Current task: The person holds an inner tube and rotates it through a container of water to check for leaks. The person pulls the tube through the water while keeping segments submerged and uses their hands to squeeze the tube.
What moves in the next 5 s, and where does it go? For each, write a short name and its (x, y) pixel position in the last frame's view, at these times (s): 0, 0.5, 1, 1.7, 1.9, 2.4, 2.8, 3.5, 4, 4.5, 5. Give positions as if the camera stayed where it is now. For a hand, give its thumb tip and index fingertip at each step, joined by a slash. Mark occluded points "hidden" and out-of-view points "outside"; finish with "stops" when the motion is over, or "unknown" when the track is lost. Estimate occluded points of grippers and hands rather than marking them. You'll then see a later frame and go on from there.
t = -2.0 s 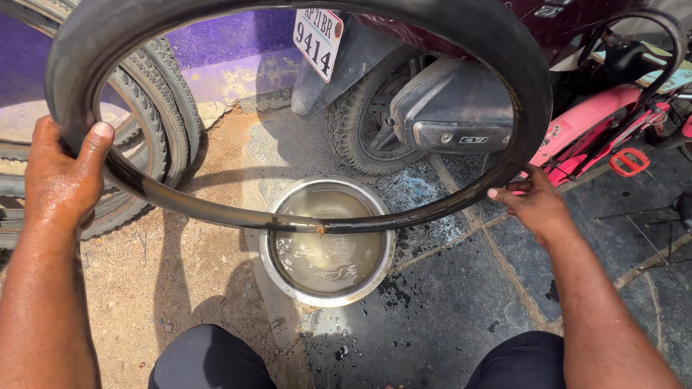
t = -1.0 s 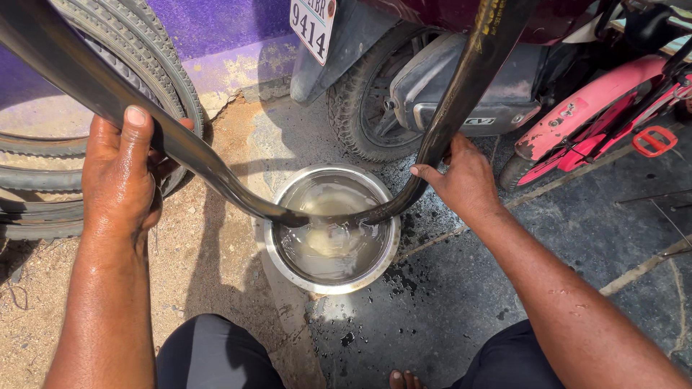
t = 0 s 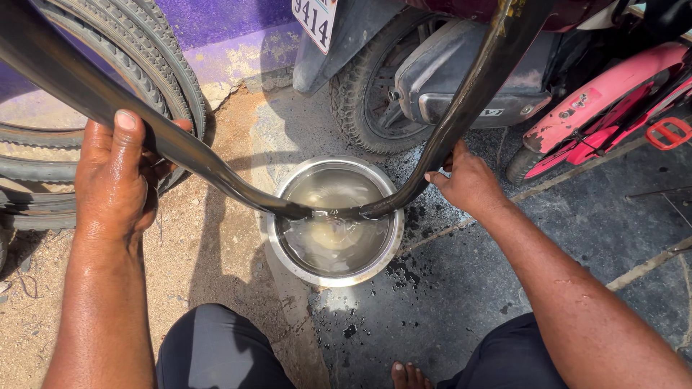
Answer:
left hand: (129, 115)/(139, 101) (138, 125)/(135, 108) (137, 124)/(133, 104) (133, 126)/(132, 111) (129, 126)/(130, 110) (129, 126)/(130, 115) (127, 127)/(128, 115) (141, 122)/(138, 105) (151, 129)/(152, 113) (132, 126)/(125, 104) (136, 127)/(129, 102)
right hand: (429, 177)/(449, 139) (432, 181)/(456, 134) (431, 181)/(455, 135) (432, 185)/(454, 149) (431, 185)/(452, 149) (432, 185)/(455, 143) (432, 185)/(454, 145) (434, 183)/(458, 147) (443, 183)/(467, 154) (433, 181)/(455, 147) (433, 182)/(456, 148)

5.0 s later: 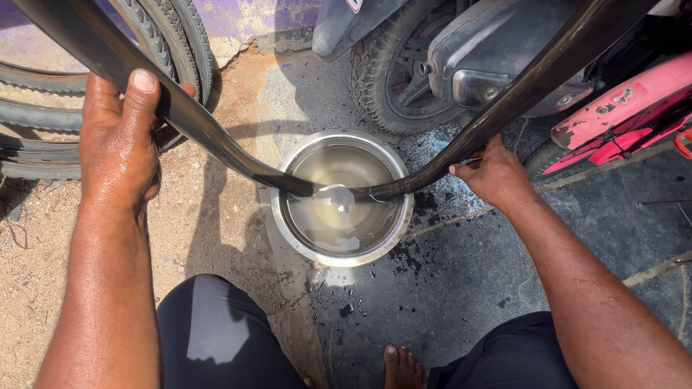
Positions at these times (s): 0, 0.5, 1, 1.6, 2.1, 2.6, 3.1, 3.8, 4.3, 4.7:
black rubber inner tube: (346, 194) (344, 194) (345, 195) (330, 200) (334, 194) (339, 197) (337, 192) (326, 192) (317, 194) (319, 189)
left hand: (146, 77)/(137, 49) (146, 78)/(134, 48) (147, 80)/(138, 51) (172, 82)/(166, 61) (156, 88)/(152, 64) (165, 94)/(170, 75) (158, 88)/(194, 95) (188, 80)/(164, 57) (177, 81)/(149, 57) (177, 77)/(189, 70)
right hand: (454, 169)/(482, 135) (454, 169)/(481, 133) (454, 169)/(481, 133) (460, 164)/(487, 137) (453, 164)/(477, 136) (443, 163)/(471, 139) (450, 149)/(475, 132) (482, 149)/(490, 150) (385, 197)/(382, 177) (363, 216)/(361, 189)

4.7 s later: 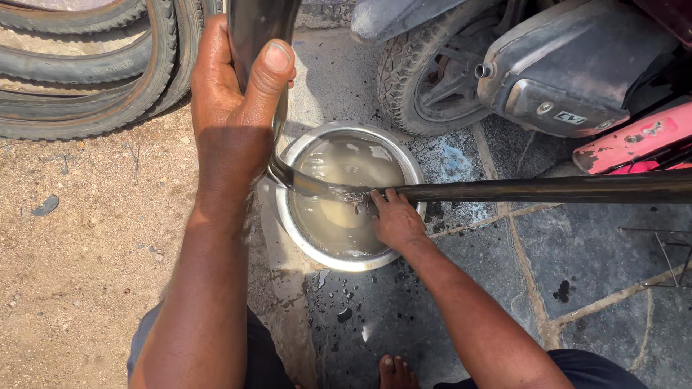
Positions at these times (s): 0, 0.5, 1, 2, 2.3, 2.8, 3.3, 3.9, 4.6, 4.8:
left hand: (280, 53)/(272, 43) (295, 66)/(287, 56) (290, 60)/(282, 52) (275, 57)/(271, 35) (274, 60)/(268, 35) (273, 62)/(267, 36) (273, 61)/(267, 35) (272, 58)/(268, 38) stops
right hand: (375, 221)/(375, 192) (355, 222)/(377, 197) (366, 225)/(377, 197) (386, 216)/(379, 195) (386, 217)/(378, 195) (364, 217)/(379, 200) (364, 221)/(381, 200) (369, 215)/(380, 198) (364, 219)/(379, 199) (364, 220)/(380, 201)

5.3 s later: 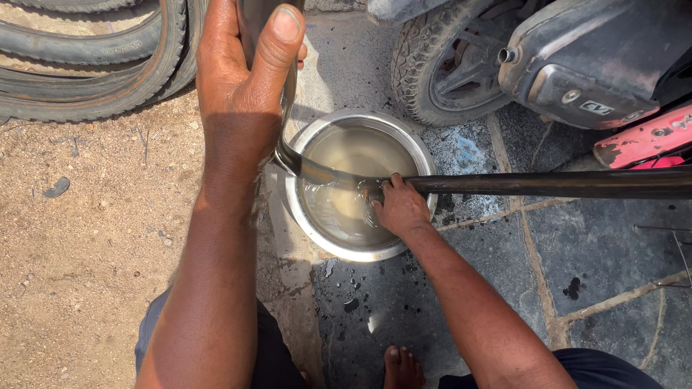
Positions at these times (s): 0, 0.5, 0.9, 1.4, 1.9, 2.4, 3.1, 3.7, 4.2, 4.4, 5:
left hand: (290, 26)/(287, 11) (288, 23)/(285, 8) (286, 24)/(286, 8) (287, 19)/(284, 8) (285, 20)/(284, 14) (283, 18)/(282, 13) (285, 17)/(284, 14) (288, 17)/(283, 14) (289, 21)/(284, 19) (288, 16)/(282, 20) (290, 19)/(284, 25)
right hand: (375, 205)/(388, 187) (393, 203)/(388, 185) stops

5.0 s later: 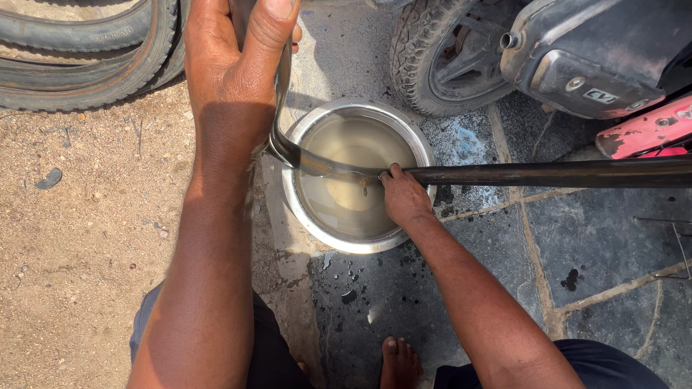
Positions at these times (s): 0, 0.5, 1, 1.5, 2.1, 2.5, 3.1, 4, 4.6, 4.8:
right hand: (395, 195)/(386, 174) (394, 196)/(385, 174) (364, 198)/(387, 179) (393, 195)/(385, 175) (380, 199)/(387, 177) (378, 197)/(387, 179) (395, 195)/(386, 175) (395, 193)/(386, 175) (369, 197)/(387, 178) (390, 192)/(386, 179)

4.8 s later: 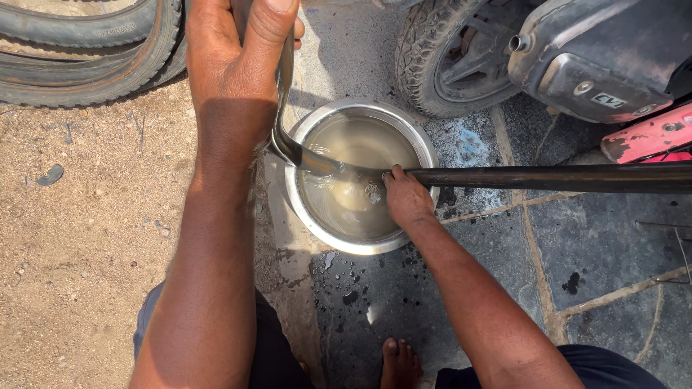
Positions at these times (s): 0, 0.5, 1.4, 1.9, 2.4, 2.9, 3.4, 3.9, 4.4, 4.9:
right hand: (393, 192)/(389, 179) (397, 196)/(390, 179) (397, 194)/(391, 176) (374, 199)/(392, 181) (396, 197)/(390, 177) (373, 197)/(391, 179) (395, 195)/(390, 177) (371, 197)/(390, 178) (396, 194)/(389, 178) (396, 194)/(389, 178)

